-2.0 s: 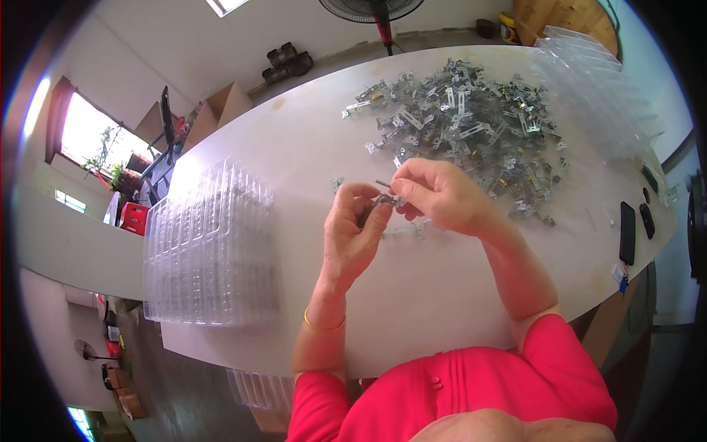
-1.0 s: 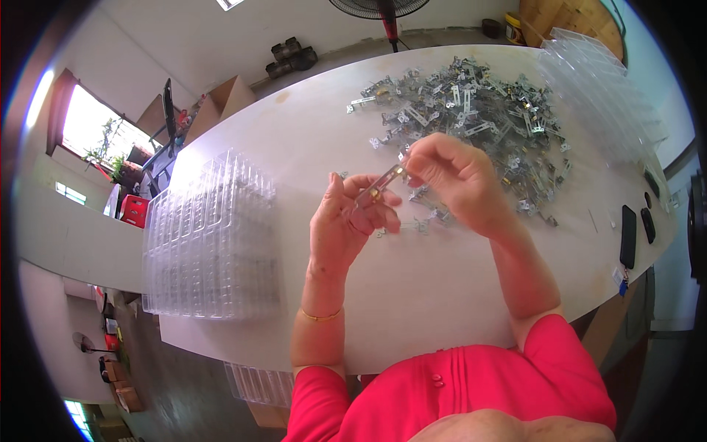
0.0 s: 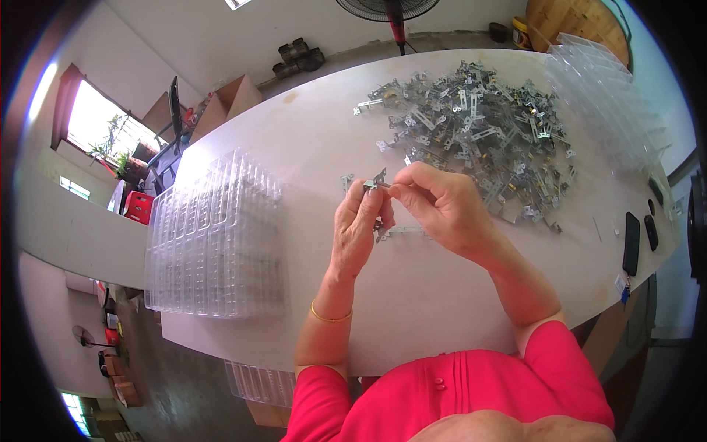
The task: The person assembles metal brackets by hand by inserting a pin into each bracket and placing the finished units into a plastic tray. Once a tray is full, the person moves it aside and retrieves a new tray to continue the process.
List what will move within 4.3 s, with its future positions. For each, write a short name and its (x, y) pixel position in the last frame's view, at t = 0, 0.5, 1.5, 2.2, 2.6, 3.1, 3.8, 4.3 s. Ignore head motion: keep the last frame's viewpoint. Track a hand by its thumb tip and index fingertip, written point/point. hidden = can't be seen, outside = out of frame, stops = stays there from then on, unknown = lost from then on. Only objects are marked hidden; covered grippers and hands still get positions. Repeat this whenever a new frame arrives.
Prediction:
silver metal bracket: (377, 203) (381, 196) (371, 203) (386, 200) (396, 210) (388, 207) (388, 179) (388, 177)
thin metal pin: (388, 186) (389, 185) (393, 178) (396, 182) (397, 189) (395, 187) (409, 164) (393, 196)
left hand: (373, 187)/(388, 199) (383, 190)/(388, 202) (363, 186)/(380, 198) (388, 196)/(393, 205) (405, 209)/(397, 215) (396, 201)/(387, 206) (390, 203)/(388, 170) (398, 205)/(384, 168)
right hand: (403, 191)/(404, 196) (406, 191)/(409, 184) (406, 183)/(410, 183) (413, 180)/(409, 178) (408, 192)/(407, 198) (405, 190)/(410, 192) (420, 170)/(422, 173) (411, 198)/(410, 195)

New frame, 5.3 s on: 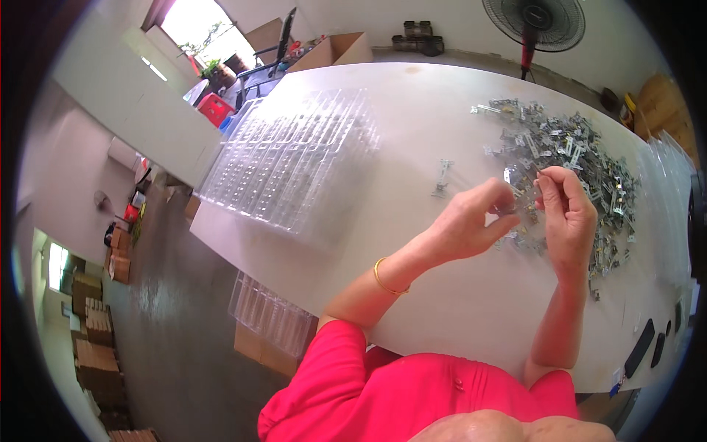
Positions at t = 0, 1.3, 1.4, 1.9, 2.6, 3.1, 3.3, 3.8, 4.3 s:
silver metal bracket: (484, 232) (484, 232) (484, 232) (484, 232) (484, 232) (484, 232) (485, 230) (460, 205) (468, 213)
thin metal pin: (538, 178) (389, 296) (389, 296) (389, 294) (376, 297) (375, 309) (375, 313) (430, 267) (482, 216)
left hand: (511, 218)/(508, 198) (205, 164)/(205, 166) (207, 166)/(206, 167) (208, 173)/(209, 172) (275, 149)/(276, 143) (479, 233)/(488, 219) (476, 233)/(483, 222) (457, 194)/(463, 203) (466, 208)/(467, 216)
right hand: (542, 179)/(541, 177) (399, 296)/(398, 293) (399, 296)/(398, 293) (398, 295)/(397, 292) (392, 299)/(388, 295) (389, 309)/(384, 305) (390, 310)/(385, 306) (454, 232)/(455, 230) (482, 223)/(481, 224)

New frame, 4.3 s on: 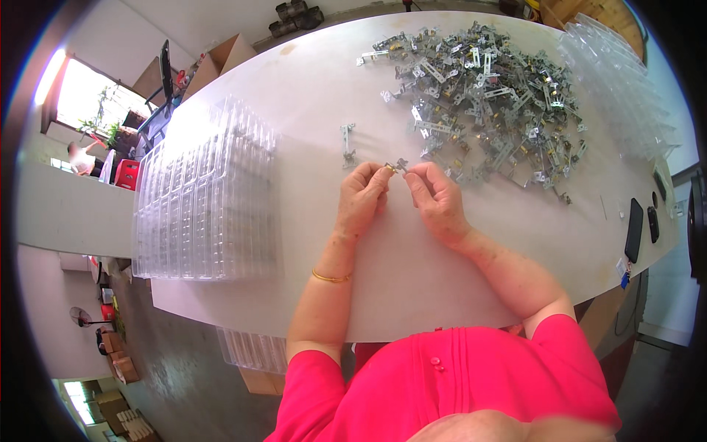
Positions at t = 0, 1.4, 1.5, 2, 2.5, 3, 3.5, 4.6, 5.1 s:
silver metal bracket: (389, 173) (390, 182) (389, 184) (407, 188) (377, 174) (384, 174) (389, 179) (391, 195) (398, 161)
thin metal pin: (405, 170) (403, 170) (404, 171) (426, 190) (409, 168) (405, 172) (403, 171) (407, 182) (407, 173)
left hand: (385, 169)/(390, 175) (393, 180)/(390, 183) (394, 182)/(392, 183) (411, 187)/(410, 190) (374, 164)/(382, 175) (379, 170)/(382, 178) (386, 177)/(388, 183) (394, 179)/(398, 194) (377, 171)/(393, 149)
right hand: (408, 178)/(407, 179) (408, 180)/(407, 174) (409, 181)/(408, 179) (425, 172)/(426, 173) (413, 176)/(415, 180) (411, 178)/(413, 183) (412, 175)/(412, 175) (413, 187)/(417, 183) (439, 142)/(432, 148)

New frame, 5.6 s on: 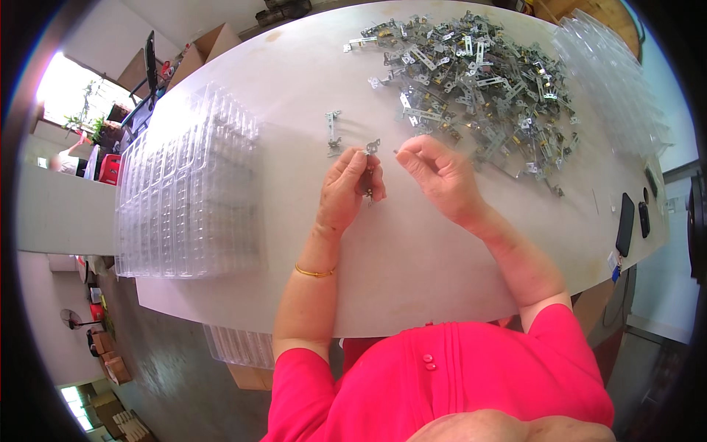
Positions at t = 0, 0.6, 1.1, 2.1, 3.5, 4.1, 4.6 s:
silver metal bracket: (370, 170) (377, 174) (383, 170) (371, 176) (399, 174) (386, 142) (397, 149)
left hand: (357, 151)/(375, 162) (370, 157)/(381, 171) (388, 165)/(391, 178) (362, 155)/(375, 168) (396, 174)/(400, 170) (380, 168)/(386, 145) (394, 175)/(390, 148)

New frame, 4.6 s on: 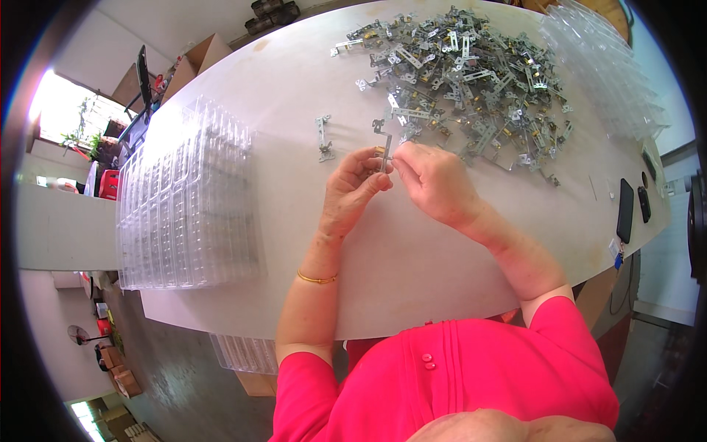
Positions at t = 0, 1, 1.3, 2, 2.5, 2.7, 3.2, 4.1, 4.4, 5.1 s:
silver metal bracket: (386, 150) (394, 159) (368, 140) (115, 222) hidden hidden hidden hidden hidden hidden
thin metal pin: (387, 159) (397, 131) (403, 135) (365, 225) (372, 224) (374, 224) (376, 224) (368, 223) (363, 227) (352, 234)
left hand: (384, 176)/(379, 149) (393, 178)/(387, 165) (369, 159)/(363, 157) (106, 208)/(109, 210) (120, 196)/(116, 200) (125, 195)/(120, 200) (127, 189)/(122, 198) (111, 186)/(109, 190) (133, 116)/(133, 120) (324, 126)/(298, 126)
right hand: (400, 162)/(402, 164) (407, 137)/(408, 141) (410, 141)/(408, 140) (377, 223)/(375, 221) (383, 222)/(382, 220) (385, 223)/(382, 221) (386, 224)/(383, 220) (378, 223)/(377, 219) (377, 229)/(375, 224) (364, 236)/(365, 233)

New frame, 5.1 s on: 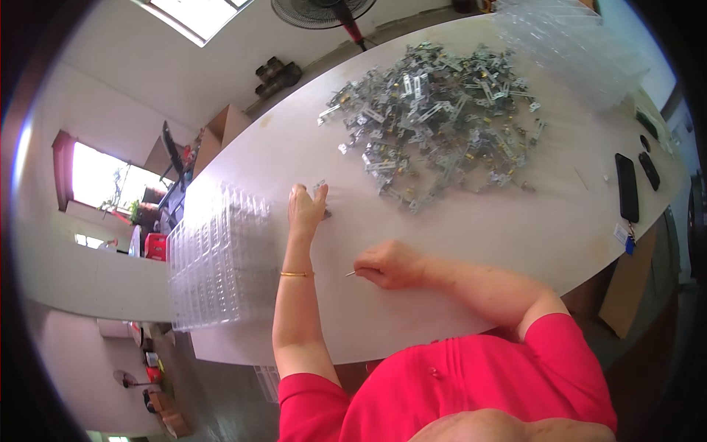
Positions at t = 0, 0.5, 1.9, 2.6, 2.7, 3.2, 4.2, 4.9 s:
silver metal bracket: (324, 200) (318, 193) (342, 209) (350, 207) (349, 207) (354, 209) (339, 214) (343, 212)
thin metal pin: (351, 273) (351, 260) (352, 187) (351, 193) (352, 193) (359, 196) stops
left hand: (324, 187)/(305, 190) (323, 191)/(316, 194) (341, 195)/(354, 197) (354, 196)/(361, 201) (354, 197)/(361, 202) (365, 199)/(370, 204) (337, 197)/(352, 198) (341, 198)/(352, 202)
right hand: (361, 274)/(362, 271) (360, 262)/(360, 258) (361, 188)/(358, 187) (362, 190)/(360, 183) (360, 193)/(360, 187) (367, 195)/(371, 197) (365, 189)/(374, 191) (366, 191)/(375, 193)

